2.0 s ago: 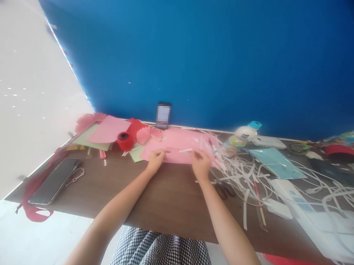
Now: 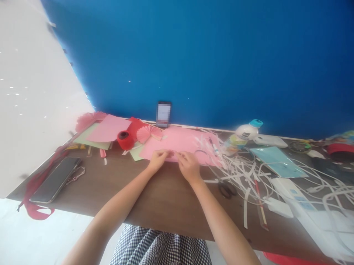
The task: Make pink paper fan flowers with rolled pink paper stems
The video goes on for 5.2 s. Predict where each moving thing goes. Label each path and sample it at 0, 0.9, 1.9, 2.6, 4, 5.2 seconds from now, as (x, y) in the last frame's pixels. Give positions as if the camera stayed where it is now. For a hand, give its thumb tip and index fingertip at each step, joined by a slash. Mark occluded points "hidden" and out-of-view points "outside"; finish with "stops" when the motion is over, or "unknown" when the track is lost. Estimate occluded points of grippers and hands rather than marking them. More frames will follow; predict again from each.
rolled pink paper stem: (173, 152) (172, 153) (172, 155) (179, 170) (176, 166) (173, 158)
left hand: (169, 151)/(173, 153) (169, 152)/(173, 154) (167, 148)/(169, 152) (170, 151)/(171, 157) (172, 154)/(171, 161) (171, 151)/(172, 156)
right hand: (181, 157)/(173, 152) (180, 157)/(171, 151) (176, 157)/(173, 160) (173, 160)/(171, 164) stops

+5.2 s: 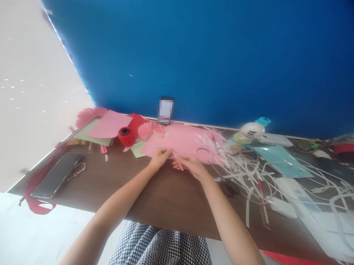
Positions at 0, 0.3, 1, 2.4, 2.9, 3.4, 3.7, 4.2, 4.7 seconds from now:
rolled pink paper stem: (175, 156) (174, 155) (171, 154) (165, 146) (166, 146) (169, 149) stops
left hand: (173, 149)/(174, 154) (171, 148)/(172, 154) (171, 147)/(172, 151) (171, 147)/(169, 150) (170, 146)/(170, 149) (173, 149)/(175, 151) (167, 143)/(171, 145) (161, 139)/(166, 140) (159, 138)/(163, 137)
right hand: (177, 157)/(173, 160) (176, 157)/(175, 164) (176, 158)/(175, 163) (177, 157)/(171, 159) (179, 153)/(176, 160) (177, 154)/(177, 158) (176, 155)/(178, 162) (179, 155)/(180, 162) (181, 155)/(178, 158)

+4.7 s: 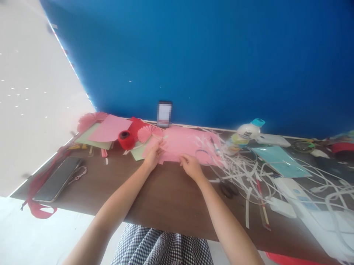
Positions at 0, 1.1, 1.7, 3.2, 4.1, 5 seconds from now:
rolled pink paper stem: (169, 151) (171, 148) (168, 147) (156, 140) (152, 138) (152, 138)
rectangular pink paper sheet: (153, 150) (153, 150) (153, 150) (161, 157) (169, 144) (176, 146)
left hand: (158, 141)/(162, 139) (150, 140)/(155, 139) (148, 147)/(151, 141) (162, 151)/(166, 149) (151, 146)/(154, 139) (165, 150)/(164, 148)
right hand: (180, 157)/(177, 160) (184, 153)/(182, 153) (183, 157)/(178, 155) (185, 155)/(179, 154) (186, 155)/(182, 154) (190, 161)/(181, 153)

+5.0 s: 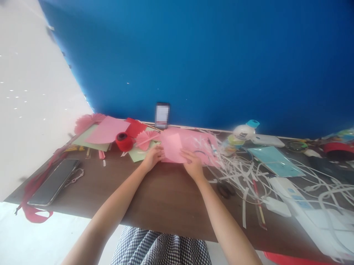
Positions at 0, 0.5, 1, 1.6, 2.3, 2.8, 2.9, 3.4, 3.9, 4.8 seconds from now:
rectangular pink paper sheet: (173, 148) (171, 152) (172, 162) (177, 146) (177, 144) (177, 146) (177, 146) (175, 149) stops
right hand: (188, 162)/(178, 154) (185, 152)/(184, 147) (184, 153)/(186, 146) unknown

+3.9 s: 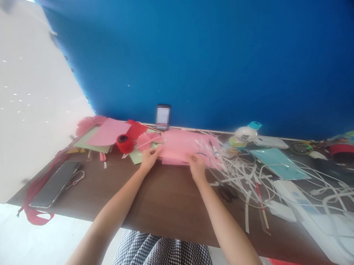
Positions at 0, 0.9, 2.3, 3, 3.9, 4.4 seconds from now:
rectangular pink paper sheet: (175, 153) (175, 153) (175, 164) (174, 159) (177, 171) (176, 172)
left hand: (162, 149)/(162, 152) (162, 150)/(162, 152) (166, 156)/(166, 156) (167, 153)/(165, 152) (171, 160)/(172, 151) (173, 160)/(173, 152)
right hand: (187, 154)/(192, 162) (187, 154)/(191, 162) (180, 160)/(179, 160) (179, 157)/(178, 159) stops

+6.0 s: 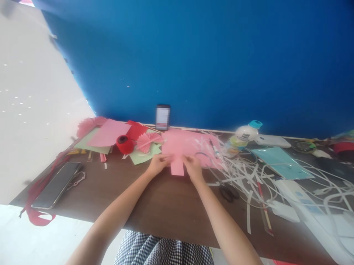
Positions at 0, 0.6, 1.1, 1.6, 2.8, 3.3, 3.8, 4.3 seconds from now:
rectangular pink paper sheet: (177, 165) (178, 163) (179, 162) (177, 164) (178, 162) (178, 152) (178, 152) (175, 156)
left hand: (173, 159)/(173, 154) (174, 161)/(175, 158) (175, 164)/(176, 162) (173, 162)/(174, 158) (174, 164)/(173, 151) (164, 152)/(165, 150) (164, 152)/(166, 150) (161, 151)/(164, 147)
right hand: (181, 156)/(180, 157) (184, 154)/(183, 155) (187, 154)/(186, 154) (183, 155)/(183, 156) (186, 154)/(186, 156) (189, 154)/(191, 153) (188, 155)/(188, 154) (188, 155)/(185, 151)

